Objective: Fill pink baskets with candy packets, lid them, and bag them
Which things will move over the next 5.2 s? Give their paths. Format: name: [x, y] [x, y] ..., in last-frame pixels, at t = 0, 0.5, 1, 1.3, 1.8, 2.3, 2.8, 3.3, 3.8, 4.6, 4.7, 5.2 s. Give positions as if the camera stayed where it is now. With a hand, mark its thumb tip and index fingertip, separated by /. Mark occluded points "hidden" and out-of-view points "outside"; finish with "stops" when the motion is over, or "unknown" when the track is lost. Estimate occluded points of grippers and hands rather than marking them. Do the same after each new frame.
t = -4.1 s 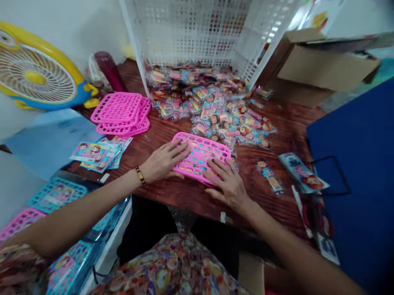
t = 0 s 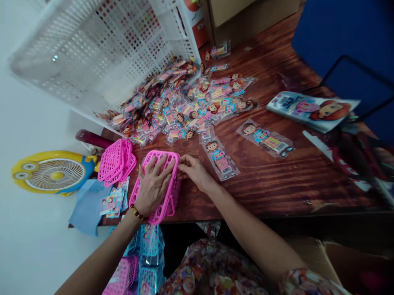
left hand: [168, 175]/[174, 161] [169, 175]/[174, 160] [167, 174]/[171, 161] [167, 174]/[171, 161] [169, 174]/[171, 159] [169, 174]/[170, 159] [166, 173]/[168, 160] [165, 173]/[167, 158] [165, 173]/[168, 161] [166, 171]/[160, 163] [166, 171]/[160, 163] [153, 193]/[147, 176]
right hand: [175, 165]/[178, 165] [170, 155]/[177, 159] [169, 195]/[174, 191] [168, 196]/[171, 197] [169, 198]/[172, 200] [159, 210]/[170, 198] [159, 208]/[168, 197] [166, 189]/[168, 193] [167, 163]/[172, 160] [146, 158]/[144, 163] [147, 158]/[146, 163] [149, 164]/[145, 159]

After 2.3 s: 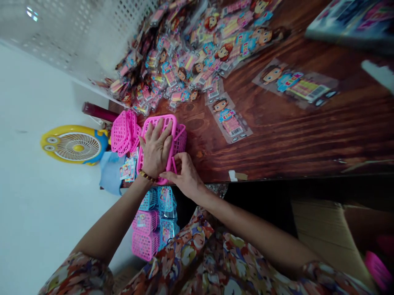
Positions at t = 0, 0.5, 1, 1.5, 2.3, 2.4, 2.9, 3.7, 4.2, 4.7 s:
left hand: [170, 137]/[171, 123] [167, 137]/[169, 123] [166, 137]/[167, 121] [167, 138]/[169, 125] [167, 135]/[161, 127] [166, 135]/[161, 127] [156, 157]/[149, 141] [153, 159]/[143, 149] [135, 156]/[135, 145] [147, 154]/[145, 143]
right hand: [162, 172]/[173, 161] [162, 171]/[171, 161] [168, 153]/[171, 158] [167, 126]/[173, 123] [145, 124]/[145, 130] [148, 123]/[148, 130] [150, 130]/[147, 125] [150, 143]/[148, 135] stops

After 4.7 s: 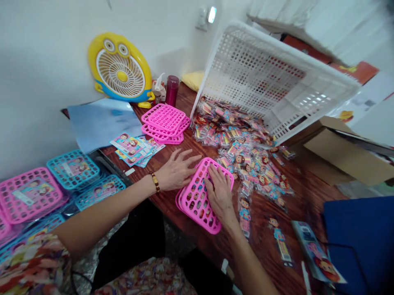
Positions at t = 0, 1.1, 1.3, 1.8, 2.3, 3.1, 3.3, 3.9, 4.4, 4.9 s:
left hand: [193, 180]/[202, 173] [186, 194]/[194, 187] [182, 192]/[189, 181] [190, 196]/[191, 179] [180, 201]/[185, 185] [196, 187]/[196, 183] [194, 186]/[197, 180] [191, 186]/[193, 171] [189, 182]/[201, 172] [202, 180]/[205, 170]
right hand: [207, 179]/[206, 168] [198, 181]/[204, 167] [197, 181]/[204, 167] [199, 181]/[205, 167] [198, 180]/[204, 167] [195, 185]/[199, 169] [195, 184]/[198, 169] [195, 183]/[198, 169] [195, 183]/[198, 168] [200, 183]/[204, 166]

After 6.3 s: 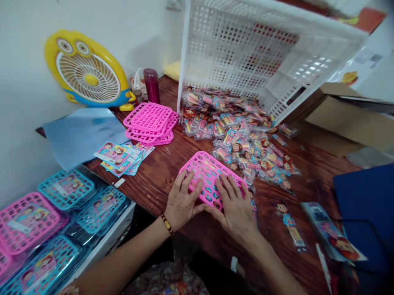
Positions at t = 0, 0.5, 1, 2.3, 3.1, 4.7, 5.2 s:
pink lidded basket of candy: [214, 183] [207, 188] [209, 187] [197, 189] [195, 186] hidden hidden
clear plastic bag: hidden hidden hidden hidden hidden [82, 131] [90, 134]
left hand: [208, 209]/[202, 182] [202, 186]/[203, 171] [202, 188]/[203, 172] [207, 185]/[206, 169] [195, 195]/[198, 176] [98, 146]/[100, 144] [90, 139]/[87, 140]
right hand: [207, 206]/[215, 181] [212, 204]/[209, 183] [211, 204]/[209, 181] [204, 192]/[207, 173] [198, 171]/[198, 157] unknown

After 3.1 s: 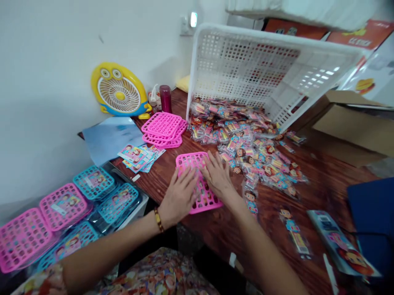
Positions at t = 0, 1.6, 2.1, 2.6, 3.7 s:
pink lidded basket of candy: [198, 182] hidden hidden [200, 193] [200, 193]
clear plastic bag: hidden [111, 133] [115, 136] [116, 114] [184, 137]
left hand: [197, 188]/[200, 173] [121, 146]/[123, 145] [115, 141]/[113, 141] [118, 107]/[120, 116] [201, 124]/[194, 127]

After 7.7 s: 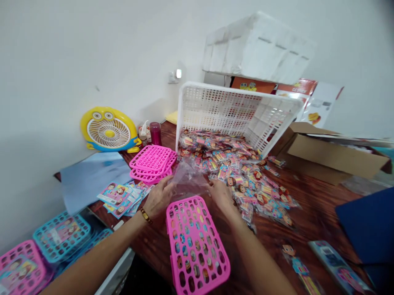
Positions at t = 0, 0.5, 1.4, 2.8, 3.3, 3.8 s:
pink lidded basket of candy: [196, 243] [196, 243] [207, 245] [218, 238] [217, 238] [214, 248]
clear plastic bag: [188, 180] [185, 179] [199, 193] [207, 190] [210, 194] [210, 197]
left hand: [171, 190]/[176, 184] [167, 203]/[165, 207] [186, 214]/[182, 219] [192, 200]/[191, 204] [187, 213]/[191, 209] [183, 229]/[181, 217]
right hand: [206, 184]/[208, 188] [199, 199]/[200, 200] [212, 219]/[213, 225] [228, 211]/[227, 217] [235, 228]/[232, 227] [231, 240]/[232, 235]

